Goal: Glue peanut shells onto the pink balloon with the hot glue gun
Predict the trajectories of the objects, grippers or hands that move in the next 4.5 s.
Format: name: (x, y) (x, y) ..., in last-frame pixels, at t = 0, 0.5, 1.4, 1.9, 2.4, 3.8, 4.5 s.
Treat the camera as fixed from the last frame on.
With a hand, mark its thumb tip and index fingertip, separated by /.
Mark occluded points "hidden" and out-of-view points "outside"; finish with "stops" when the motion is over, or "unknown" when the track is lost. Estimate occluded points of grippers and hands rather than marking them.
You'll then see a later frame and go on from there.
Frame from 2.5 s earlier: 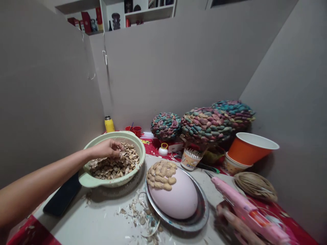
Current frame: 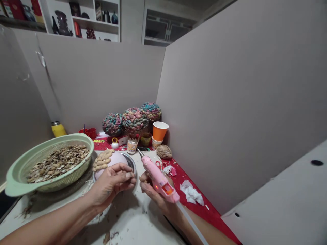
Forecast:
pink hot glue gun: (160, 180) (151, 184) (156, 177) (153, 185) hidden (150, 188) (146, 192)
peanut shell: (134, 177) (136, 179) (119, 166) (115, 168) (115, 169) (115, 168) (117, 171)
left hand: (134, 175)/(130, 173) (136, 180)/(135, 178) (118, 165)/(118, 161) (115, 166)/(113, 162) (116, 167)/(114, 165) (115, 167)/(113, 166) (117, 171)/(115, 168)
right hand: (141, 183)/(143, 182) (138, 185)/(142, 188) (146, 179)/(142, 184) (145, 194)/(139, 192) unknown

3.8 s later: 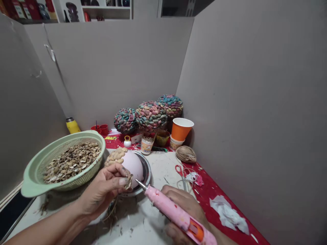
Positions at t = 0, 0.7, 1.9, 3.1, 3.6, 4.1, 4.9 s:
left hand: (128, 180)/(125, 177) (131, 184)/(128, 178) (132, 184)/(126, 176) (130, 183)/(125, 175) (128, 180)/(122, 172) stops
right hand: (168, 226)/(160, 213) (160, 230)/(163, 220) (159, 215)/(164, 220) (158, 215)/(171, 226) (157, 215)/(168, 225) (157, 217)/(163, 222) (154, 216)/(163, 224)

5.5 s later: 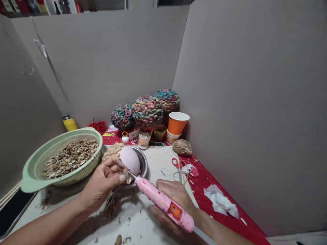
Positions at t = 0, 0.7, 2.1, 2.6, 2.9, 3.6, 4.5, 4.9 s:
pink hot glue gun: (163, 203) (161, 207) (145, 177) stops
peanut shell: (128, 177) (125, 170) (84, 151) (94, 150) (108, 159) hidden (110, 156) (114, 161)
left hand: (127, 176)/(121, 169) (124, 170)/(117, 164) (81, 149)/(73, 142) (92, 151)/(85, 145) (110, 161)/(109, 158) (119, 163)/(121, 164) (110, 155)/(113, 151) (115, 153)/(120, 145)
right hand: (152, 199)/(166, 213) (146, 206)/(158, 212) (130, 168)/(128, 138) (122, 172)/(118, 136) (119, 174)/(121, 138) (124, 173)/(120, 141) (125, 175)/(121, 142) (127, 164)/(125, 142)

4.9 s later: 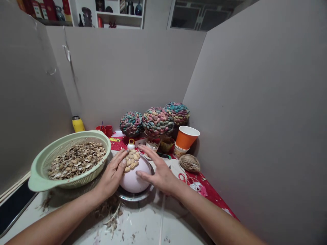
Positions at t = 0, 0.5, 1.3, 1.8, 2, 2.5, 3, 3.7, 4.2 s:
pink hot glue gun: (169, 193) (169, 193) (169, 193) (169, 193) (169, 193) (169, 193) (169, 193) (176, 194) (282, 216)
left hand: (126, 160)/(129, 152) (127, 161)/(131, 153) (127, 163)/(131, 154) (128, 164)/(129, 153) (129, 165)/(130, 153) (128, 166)/(129, 153) (128, 164)/(126, 150) (131, 168)/(121, 147) unknown
right hand: (138, 174)/(137, 150) (139, 171)/(134, 171) (139, 173)/(133, 172) (142, 174)/(140, 173) (138, 172)/(141, 171) (137, 172)/(138, 171) (156, 172)/(155, 169) (175, 192)/(172, 184) (193, 175)/(187, 173)

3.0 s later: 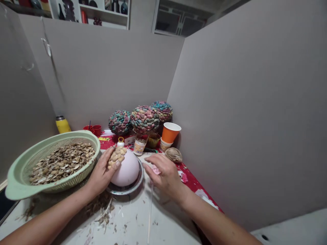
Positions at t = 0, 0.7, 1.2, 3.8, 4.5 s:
pink hot glue gun: (155, 171) (158, 177) (193, 166) (187, 158) (176, 161)
right hand: (144, 166)/(143, 163) (161, 182)/(159, 176) (174, 164)/(170, 163) (170, 154)/(173, 158) (160, 160)/(164, 162)

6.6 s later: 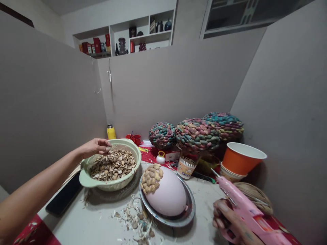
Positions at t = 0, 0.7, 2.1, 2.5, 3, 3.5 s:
pink hot glue gun: (246, 210) (247, 213) (248, 214) (202, 177) (169, 165) (219, 175)
peanut shell: hidden hidden (114, 142) (129, 138) (153, 162) (190, 167)
left hand: (111, 149)/(111, 148) (113, 148)/(114, 147) (124, 144)/(119, 148) (133, 139)/(138, 152) (142, 148)/(150, 159) (119, 133)/(122, 125)
right hand: (215, 201)/(219, 215) (216, 204)/(221, 217) (216, 203)/(220, 219) (180, 177)/(179, 185) (152, 171)/(156, 168) (191, 173)/(191, 176)

